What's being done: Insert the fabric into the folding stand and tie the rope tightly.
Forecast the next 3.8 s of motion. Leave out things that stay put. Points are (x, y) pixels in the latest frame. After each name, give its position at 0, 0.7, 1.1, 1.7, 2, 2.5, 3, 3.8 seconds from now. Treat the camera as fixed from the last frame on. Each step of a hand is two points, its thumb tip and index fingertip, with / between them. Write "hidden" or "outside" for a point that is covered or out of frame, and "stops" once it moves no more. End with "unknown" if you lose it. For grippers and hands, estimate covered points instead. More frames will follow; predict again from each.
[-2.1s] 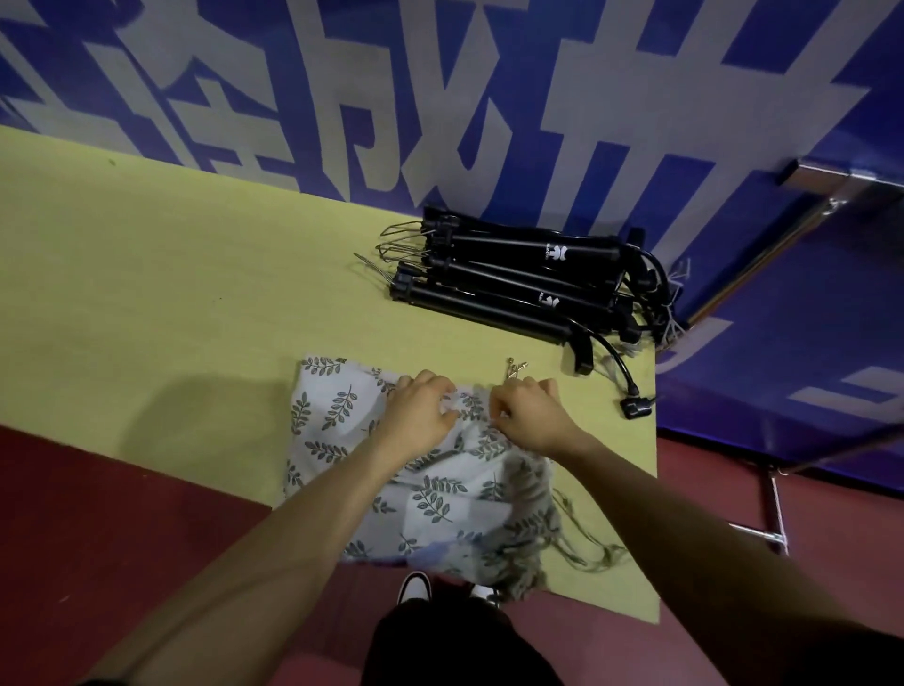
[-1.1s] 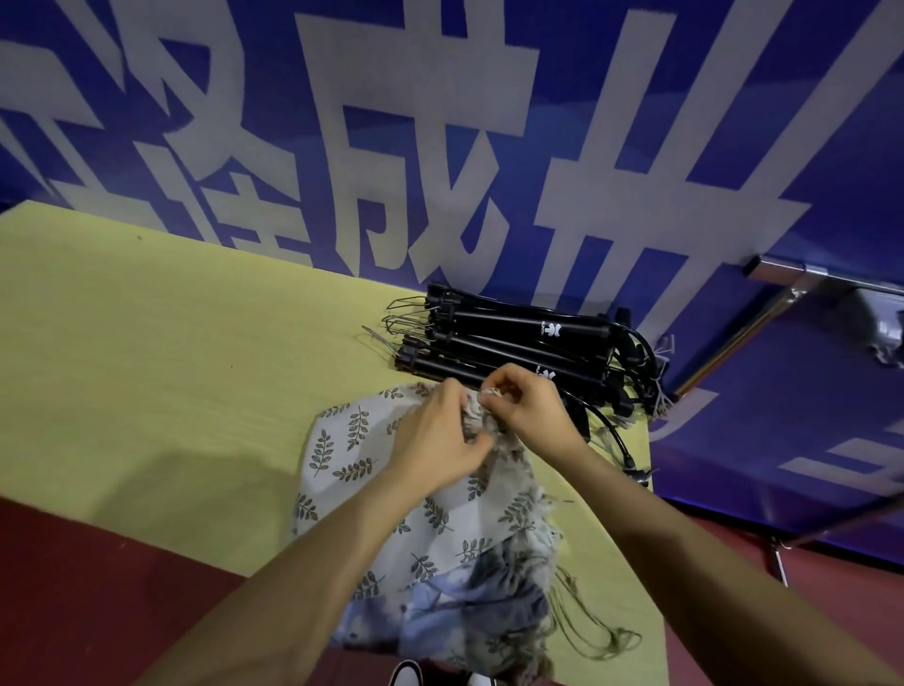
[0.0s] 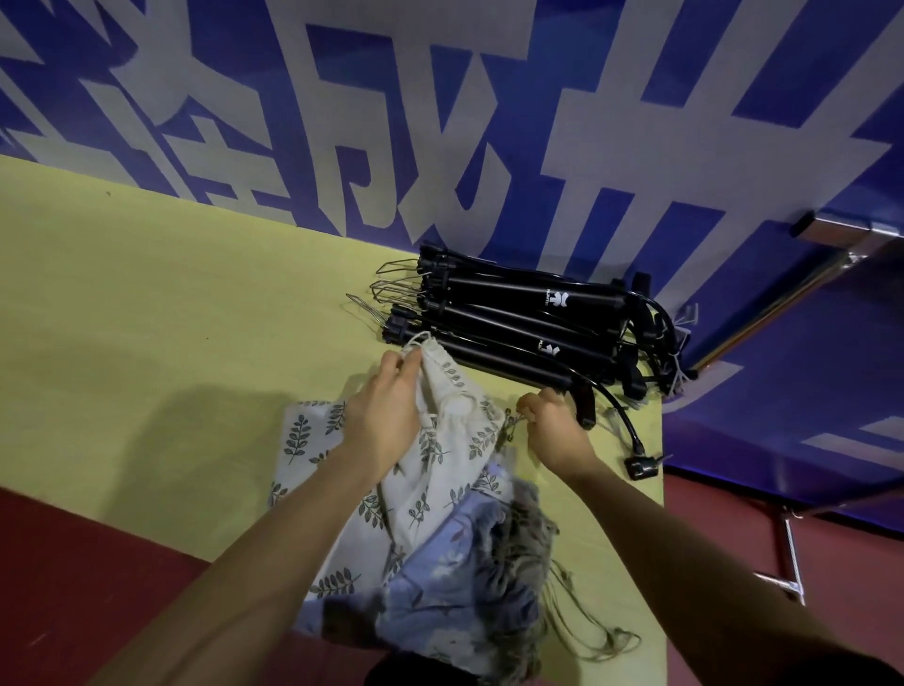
white leaf-print drawstring bag: (410, 481) (416, 496) (406, 486) (391, 436) (396, 424) (378, 431) (347, 473) (322, 503)
black hand pump: (531, 294) (531, 294) (531, 294) (529, 294) (527, 294) (552, 259) (516, 332) (488, 377)
left hand: (397, 397)/(413, 339) (444, 410)/(461, 349) (442, 394)/(451, 322) (429, 306)/(443, 272) (423, 307)/(433, 275) (414, 306)/(423, 263) (396, 343)/(384, 261) (345, 344)/(353, 241)
right hand: (543, 421)/(520, 400) (539, 409)/(543, 404) (459, 396)/(459, 388) (524, 308)/(527, 269) (516, 299)/(515, 269) (521, 260)/(526, 222) (498, 335)/(501, 285) (458, 385)/(446, 334)

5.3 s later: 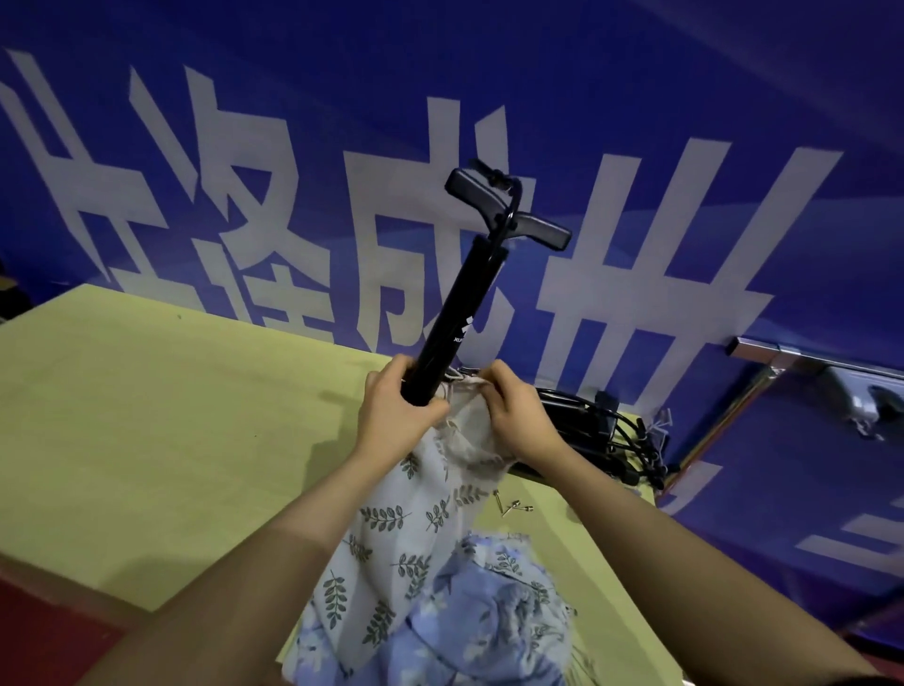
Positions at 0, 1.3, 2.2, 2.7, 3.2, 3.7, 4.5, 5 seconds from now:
white leaf-print drawstring bag: (400, 526) (430, 540) (420, 547) (425, 535) (434, 529) (437, 509) (434, 461) (433, 489)
black hand pump: (455, 318) (443, 395) (442, 398) (428, 385) (434, 402) (428, 397) (428, 388) (438, 393)
left hand: (441, 404)/(425, 383) (452, 430)/(436, 412) (446, 430)/(423, 376) (447, 383)/(413, 326) (448, 377)/(456, 326) (444, 357)/(438, 325) (448, 329)/(447, 296) (480, 341)/(474, 329)
right hand: (480, 380)/(478, 387) (471, 461)/(470, 458) (463, 477)/(459, 475) (469, 460)/(466, 454) (487, 414)/(478, 410) (500, 348)/(489, 348) (467, 265)/(472, 280) (449, 274)/(467, 293)

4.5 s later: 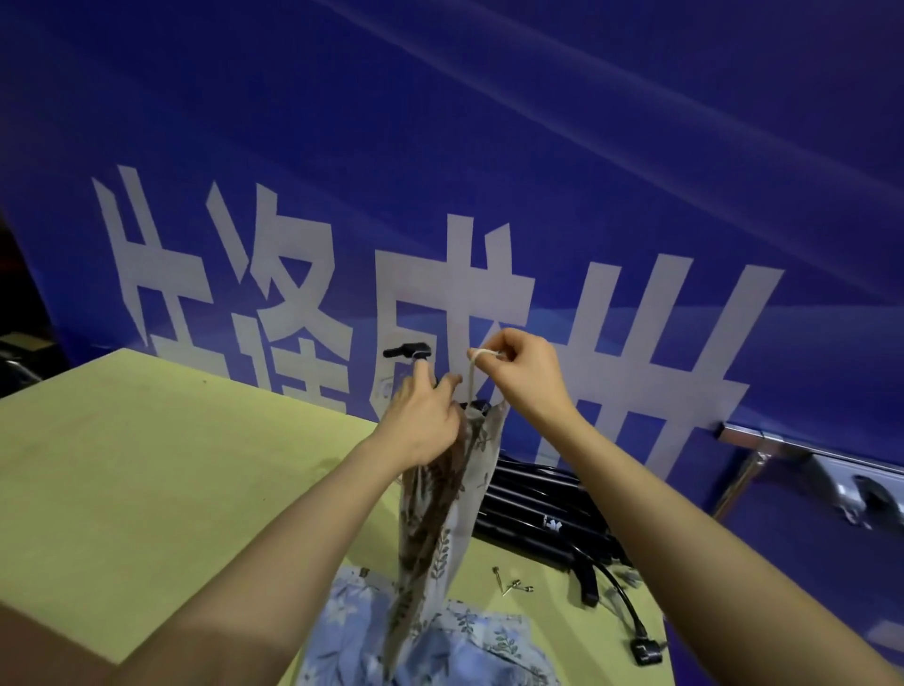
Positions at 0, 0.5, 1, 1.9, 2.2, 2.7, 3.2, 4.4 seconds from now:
white leaf-print drawstring bag: (438, 521) (437, 543) (454, 548) (462, 558) (464, 557) (468, 553) (465, 552) (547, 528)
black hand pump: (435, 453) (445, 456) (454, 465) (468, 472) (470, 475) (474, 475) (468, 467) (537, 447)
left hand: (456, 400)/(456, 372) (483, 411)/(478, 402) (484, 421)/(485, 403) (517, 422)/(519, 424) (512, 421)/(517, 419) (514, 422)/(508, 408) (509, 428)/(496, 409) (593, 387)/(561, 375)
right hand: (474, 347)/(478, 359) (460, 354)/(474, 369) (518, 334)/(529, 371) (512, 358)/(535, 393) (547, 353)/(550, 395) (533, 397)/(560, 410) (570, 356)/(584, 389) (685, 310)/(665, 318)

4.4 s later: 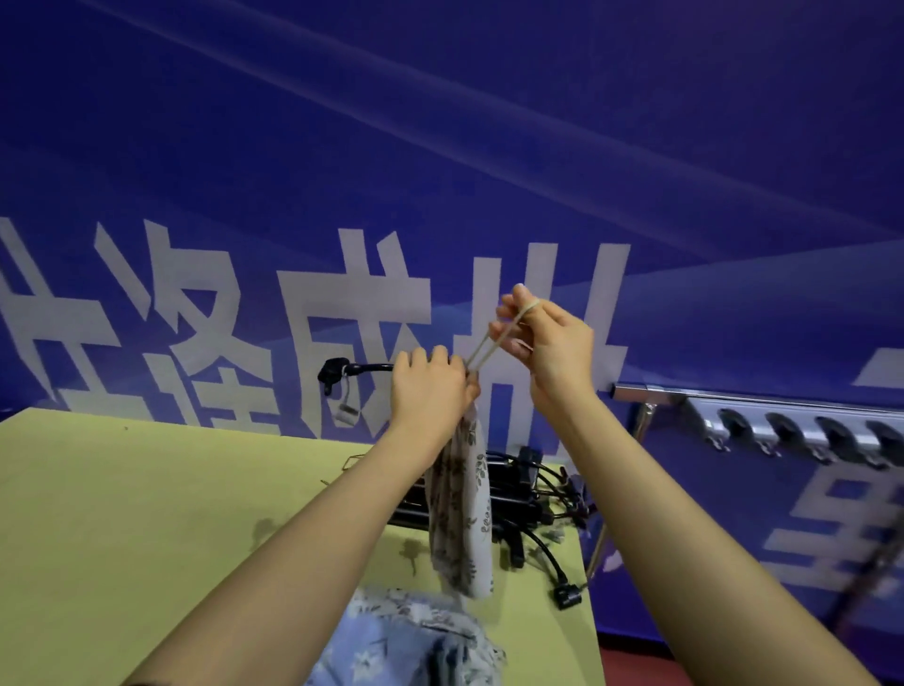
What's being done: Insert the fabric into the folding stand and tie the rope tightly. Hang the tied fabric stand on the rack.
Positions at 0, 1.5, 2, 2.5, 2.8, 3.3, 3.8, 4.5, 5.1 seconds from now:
white leaf-print drawstring bag: (460, 502) (707, 534) (693, 546) stops
black hand pump: (449, 431) (672, 538) (665, 529) stops
blue floral drawstring bag: (395, 644) (395, 644) (395, 644) (395, 644) (395, 644) outside outside (353, 664) (346, 661)
left hand: (471, 368)/(447, 362) (711, 453)/(730, 459) (701, 458)/(703, 457) (638, 495)/(638, 498) (549, 532)/(555, 536) (433, 626)/(437, 613) (403, 571)/(411, 568) (413, 551)/(411, 530) (393, 520)/(398, 487)
right hand: (517, 290)/(504, 299) (746, 441)/(738, 448) (740, 465)/(734, 475) (669, 488)/(661, 494) (591, 518)/(584, 523) (461, 636)/(455, 619) (438, 608)/(428, 585) (439, 534)/(440, 538) (476, 562)/(471, 546)

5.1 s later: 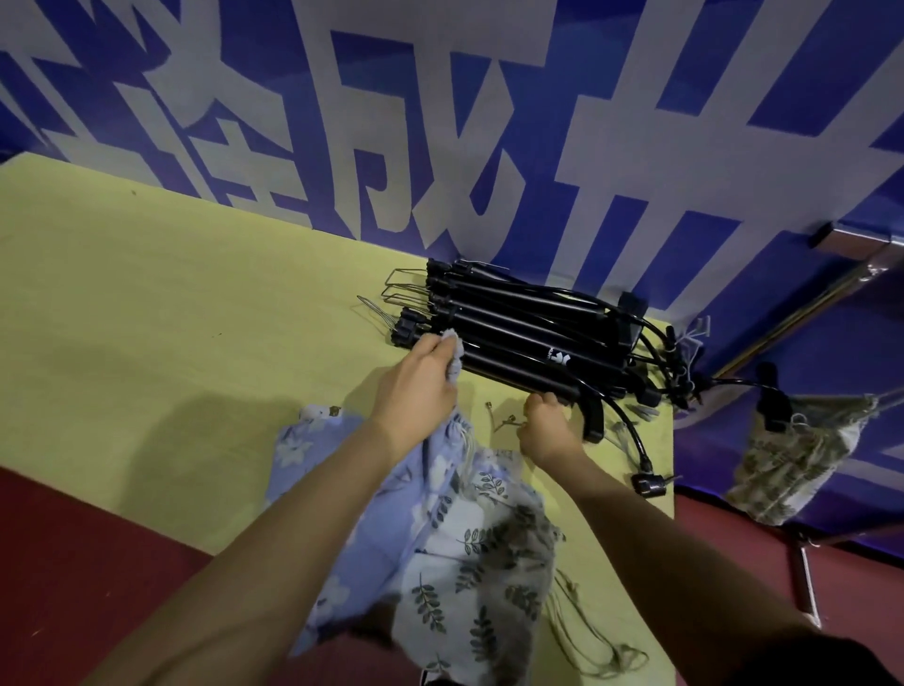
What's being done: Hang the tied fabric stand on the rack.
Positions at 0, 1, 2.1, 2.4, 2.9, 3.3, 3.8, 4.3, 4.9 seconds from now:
blue floral drawstring bag: (374, 509) (364, 531) (394, 447) (394, 468) (381, 489) (342, 523) (327, 529) (337, 546) (345, 557)
black hand pump: (530, 311) (530, 311) (537, 322) (554, 324) (560, 321) (518, 357) (520, 373) (530, 322) (453, 202)
left hand: (440, 373)/(451, 331) (420, 408)/(431, 331) (451, 332)/(452, 312) (444, 340)/(443, 308) (447, 363)/(434, 292) (403, 374)/(399, 326) (346, 371)/(345, 288) (440, 367)/(423, 339) (415, 320)/(396, 308)
right hand: (534, 425)/(529, 405) (445, 415)/(441, 406) (516, 351)/(528, 318) (537, 332)/(543, 300) (519, 326)/(533, 296) (469, 365)/(481, 329) (473, 380)/(469, 345) (482, 354)/(480, 340) (416, 370)/(440, 382)

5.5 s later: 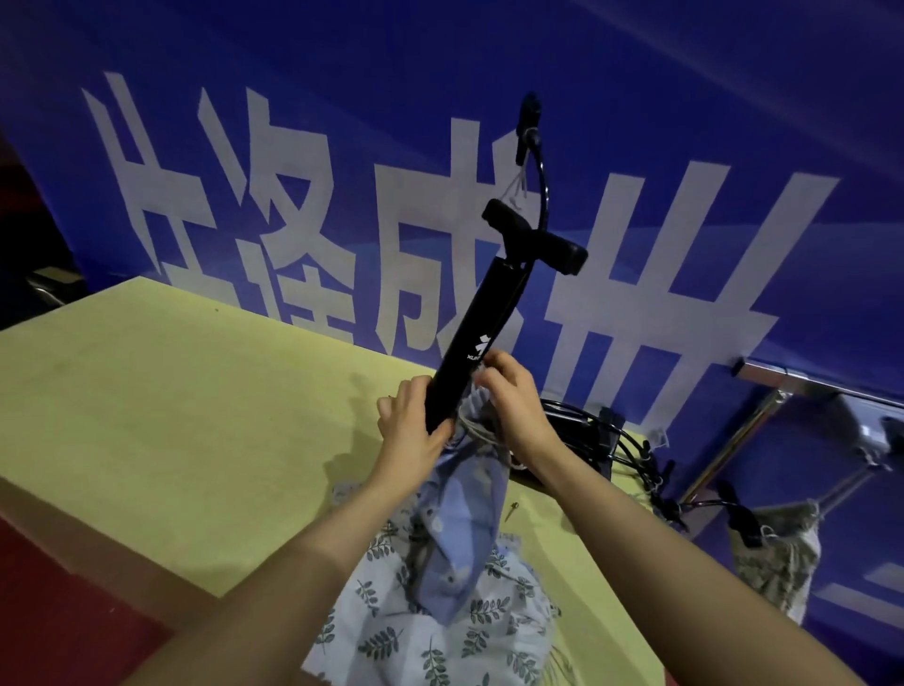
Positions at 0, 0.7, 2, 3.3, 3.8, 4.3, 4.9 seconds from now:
blue floral drawstring bag: (459, 509) (448, 525) (441, 531) (466, 477) (469, 483) (463, 481) (466, 471)
black hand pump: (477, 337) (474, 385) (441, 418) (463, 398) (468, 397) (457, 399) (461, 390)
left hand: (442, 413)/(431, 385) (446, 395)/(465, 312) (457, 378)/(472, 331) (485, 354)/(481, 324) (512, 343)/(494, 331) (470, 349)/(477, 315) (477, 341)/(473, 318)
right hand: (472, 371)/(459, 357) (449, 424)/(459, 415) (467, 452)/(472, 449) (530, 284)/(514, 286) (478, 287)/(521, 297) (546, 235)/(567, 280) (564, 234)/(596, 273)

